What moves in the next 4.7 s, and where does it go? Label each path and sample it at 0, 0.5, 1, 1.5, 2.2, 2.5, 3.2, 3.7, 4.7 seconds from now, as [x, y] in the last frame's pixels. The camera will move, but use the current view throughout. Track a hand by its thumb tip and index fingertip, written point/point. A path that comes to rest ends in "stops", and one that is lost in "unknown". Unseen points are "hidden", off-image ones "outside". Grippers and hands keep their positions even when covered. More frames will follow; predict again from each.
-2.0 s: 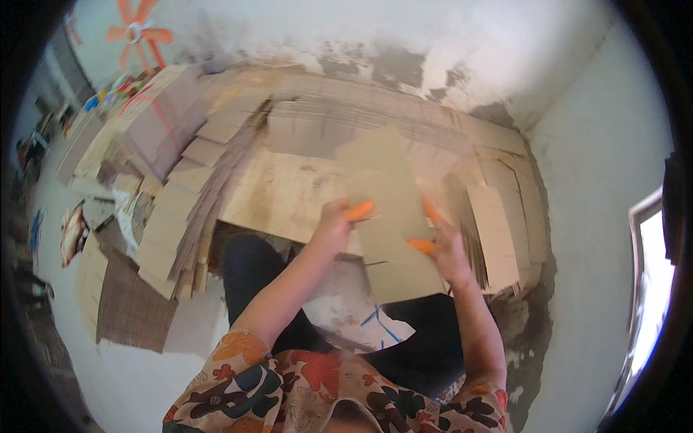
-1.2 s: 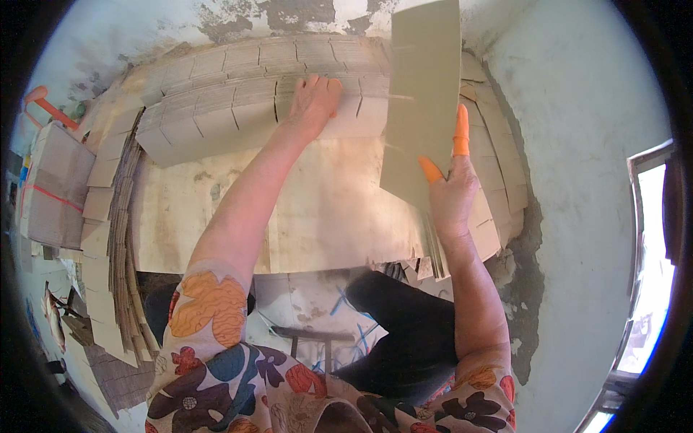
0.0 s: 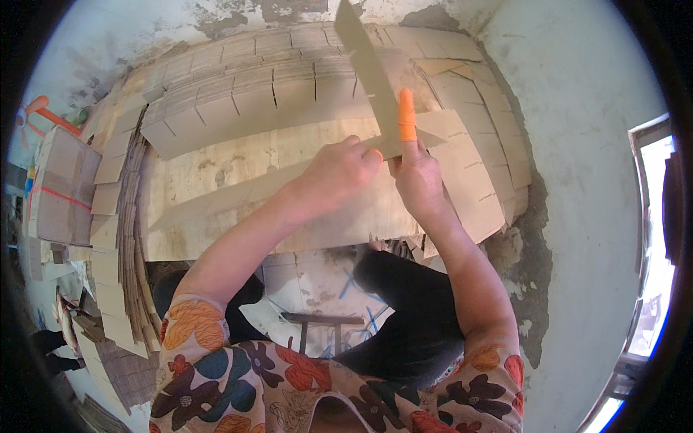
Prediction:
short slotted cardboard strip: [374, 81] [386, 69] [380, 68] [382, 72] [378, 76] [376, 78] [373, 84] [378, 86] [371, 87]
long slotted cardboard strip: [287, 182] [332, 167] [324, 168] [327, 169] [325, 172] [324, 174] [323, 183] [321, 185] [327, 188]
long slotted cardboard strip: [257, 108] [257, 108] [255, 111] [254, 109] [252, 124] [251, 122] [246, 135] [302, 154] [307, 149]
left hand: [366, 174]/[366, 160] [325, 91]/[326, 73] [322, 91]/[323, 87] [326, 87]/[333, 82] [320, 105]/[318, 98] [323, 101]/[320, 98] [330, 107]/[330, 106] [338, 97]/[320, 76] [316, 82]/[314, 76]
right hand: [402, 159]/[410, 108] [399, 157]/[423, 99] [395, 154]/[421, 97] [403, 158]/[419, 100] [394, 160]/[417, 103] [394, 162]/[415, 102] [398, 167]/[409, 110] [400, 171]/[411, 121] [399, 177]/[404, 127]

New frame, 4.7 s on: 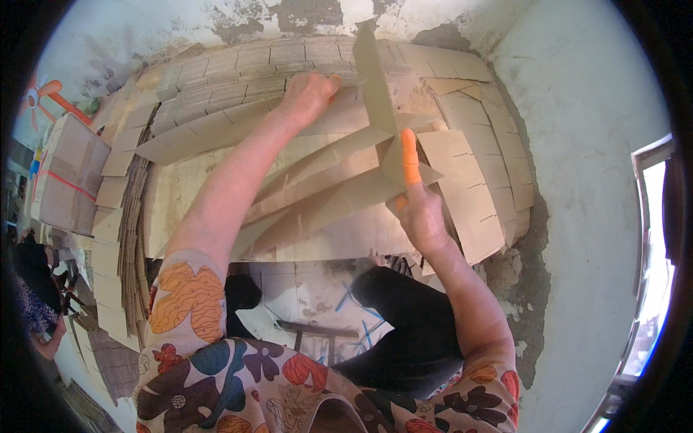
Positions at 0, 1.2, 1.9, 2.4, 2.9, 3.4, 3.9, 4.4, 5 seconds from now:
short slotted cardboard strip: [380, 106] [370, 204] [383, 233] stops
long slotted cardboard strip: [330, 204] [282, 299] [303, 345] [303, 345] [303, 345] [280, 286] [287, 269] stops
long slotted cardboard strip: [314, 163] [276, 234] [259, 266] stops
long slotted cardboard strip: [254, 119] [267, 187] [246, 183] [246, 183] [246, 183] [246, 183] [228, 176] [247, 159] [257, 157]
short slotted cardboard strip: [463, 193] [463, 193] [459, 185] [503, 144] [436, 189] [367, 201] [353, 202] [337, 209] [338, 238]
left hand: [327, 96]/[325, 90] [317, 145]/[311, 131] [275, 252]/[263, 224] [401, 255]/[411, 195] [334, 247]/[327, 212] [311, 242]/[309, 232] [300, 195]/[286, 183] [273, 154]/[267, 154] [303, 170]/[295, 158]
right hand: [402, 195]/[410, 146] [415, 220]/[393, 175] [455, 230]/[467, 218] [499, 210]/[519, 168] [476, 233]/[499, 173] [427, 231]/[417, 165] [405, 217]/[380, 161] [389, 222]/[362, 176] [415, 185]/[421, 178]

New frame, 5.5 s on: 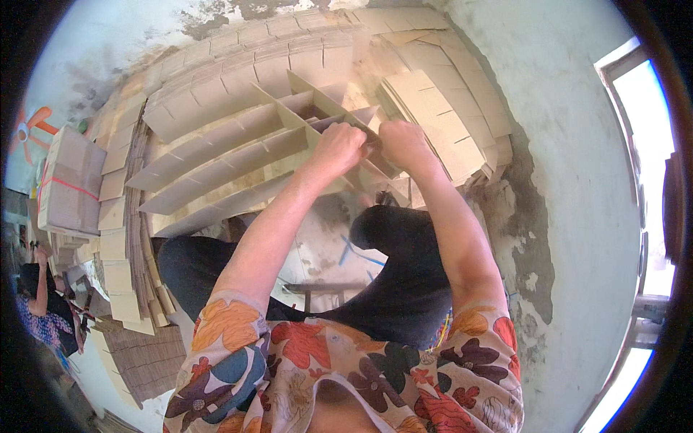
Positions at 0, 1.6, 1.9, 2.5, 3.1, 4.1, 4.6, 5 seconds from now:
long slotted cardboard strip: [273, 192] [273, 192] [273, 192] [259, 198] [257, 196] [270, 189] stops
short slotted cardboard strip: [435, 122] [433, 117] [442, 112] [257, 130] [258, 136] [277, 158] stops
left hand: [369, 153]/[356, 147] [245, 180]/[236, 173] [243, 182]/[233, 174] [272, 188]/[265, 183] [272, 185]/[263, 185] [250, 194]/[236, 183] [240, 196]/[228, 186] [245, 197]/[234, 186]
right hand: [386, 148]/[391, 141] [430, 157]/[438, 153] [455, 143]/[455, 137] [339, 142]/[307, 100] [310, 153]/[296, 136] [432, 159]/[446, 145] [439, 142]/[443, 123] [434, 160]/[442, 136]

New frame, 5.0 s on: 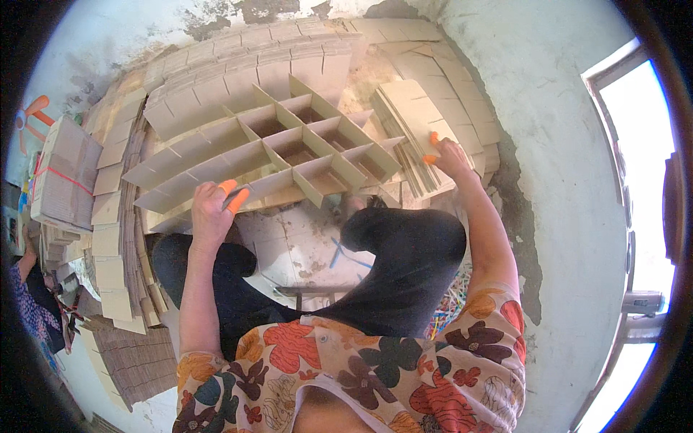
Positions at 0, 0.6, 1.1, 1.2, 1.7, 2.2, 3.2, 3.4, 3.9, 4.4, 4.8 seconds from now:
long slotted cardboard strip: [271, 184] [268, 185] [267, 187] [268, 186] [255, 193] [265, 189] [273, 179] stops
short slotted cardboard strip: [422, 127] [424, 126] [452, 88] [432, 71] [208, 146] [223, 160] [233, 159] stops
short slotted cardboard strip: hidden hidden [409, 131] [409, 131] [409, 131] [409, 131] [426, 129] [423, 128] [404, 48] [175, 171] [170, 158]
left hand: [242, 196]/[232, 184] [241, 197]/[233, 186] [236, 197]/[226, 185] [233, 197]/[222, 183] [233, 199]/[225, 198] [234, 194]/[228, 192] [230, 194]/[221, 187] [232, 195]/[223, 188] [247, 189]/[228, 165] [198, 186]/[193, 171] [180, 199]/[166, 188]
right hand: [423, 164]/[431, 141] [423, 167]/[433, 145] [460, 129]/[470, 101] [451, 113]/[457, 89] [283, 151]/[253, 106] [260, 168]/[234, 142] [433, 175]/[443, 170] [435, 173]/[437, 170] [450, 117]/[447, 83] [252, 202]/[240, 130] [257, 172]/[233, 118]

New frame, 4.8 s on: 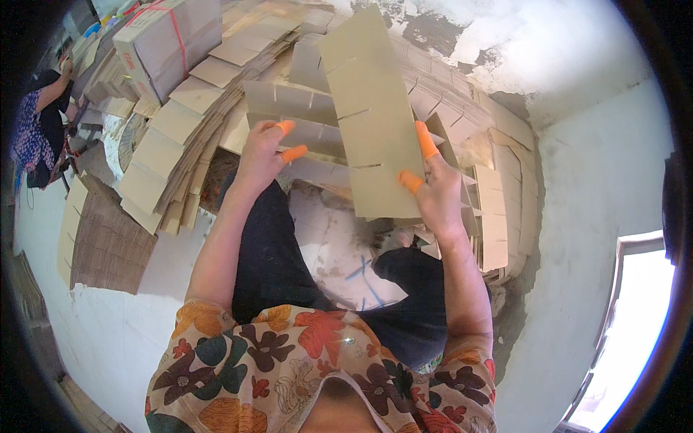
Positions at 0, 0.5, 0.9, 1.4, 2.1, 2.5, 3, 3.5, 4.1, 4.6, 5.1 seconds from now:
long slotted cardboard strip: [330, 176] [331, 180] [331, 179] [350, 183] [351, 187] [342, 171] [355, 169] [358, 178] [322, 173] [348, 192] [346, 183]
short slotted cardboard strip: [374, 117] [351, 124] [343, 126] [330, 128] [332, 138] stops
short slotted cardboard strip: [493, 216] [493, 216] [493, 216] [493, 216] [493, 216] [493, 216] [491, 215] [488, 215] [353, 112] [303, 111] [294, 116]
left hand: [299, 144]/[293, 125] [309, 167]/[304, 160] [311, 165]/[305, 161] [311, 162]/[307, 159] [309, 163]/[309, 156] [307, 162]/[306, 153] [307, 160]/[305, 149] [320, 166]/[315, 154] [284, 161]/[279, 148] stops
right hand: [405, 177]/[420, 126] [379, 163]/[381, 116] [370, 157]/[368, 112] [350, 156]/[349, 141] [347, 160]/[344, 150] [390, 167]/[399, 146] [473, 257]/[492, 245] [497, 252]/[502, 236] [408, 174]/[407, 132] [348, 155]/[349, 148] [333, 166]/[333, 156]

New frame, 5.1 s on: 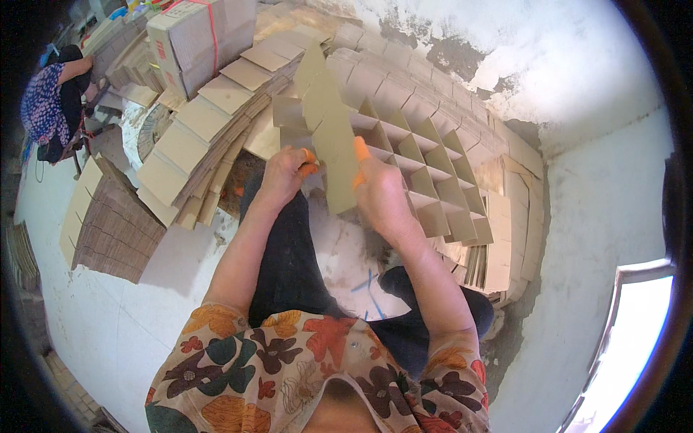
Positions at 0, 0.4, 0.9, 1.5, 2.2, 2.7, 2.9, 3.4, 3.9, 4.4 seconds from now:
long slotted cardboard strip: [363, 197] [374, 193] [378, 191] [375, 169] [352, 127] [222, 99] [243, 81] stops
long slotted cardboard strip: [374, 154] [374, 154] [374, 154] [417, 154] [397, 121] hidden hidden hidden hidden hidden
long slotted cardboard strip: [370, 126] [370, 126] [370, 126] [426, 148] [402, 117] hidden hidden hidden hidden hidden
short slotted cardboard strip: [327, 128] [319, 128] [316, 143] hidden hidden hidden hidden hidden hidden hidden
left hand: [310, 170]/[308, 161] [313, 168]/[312, 160] [315, 172]/[315, 158] [342, 155]/[354, 133] [318, 137]/[328, 125] [230, 115]/[221, 102] [276, 123]/[271, 108] [341, 166]/[344, 152] [339, 162]/[338, 155] [338, 163]/[338, 155]
right hand: [360, 181]/[361, 171] [344, 181]/[345, 174] [335, 186]/[342, 165] [385, 184]/[401, 186] [455, 208]/[455, 182] [506, 249]/[511, 242] [496, 248]/[501, 245] [468, 252]/[488, 233] [476, 249]/[493, 229] [483, 252]/[496, 233]

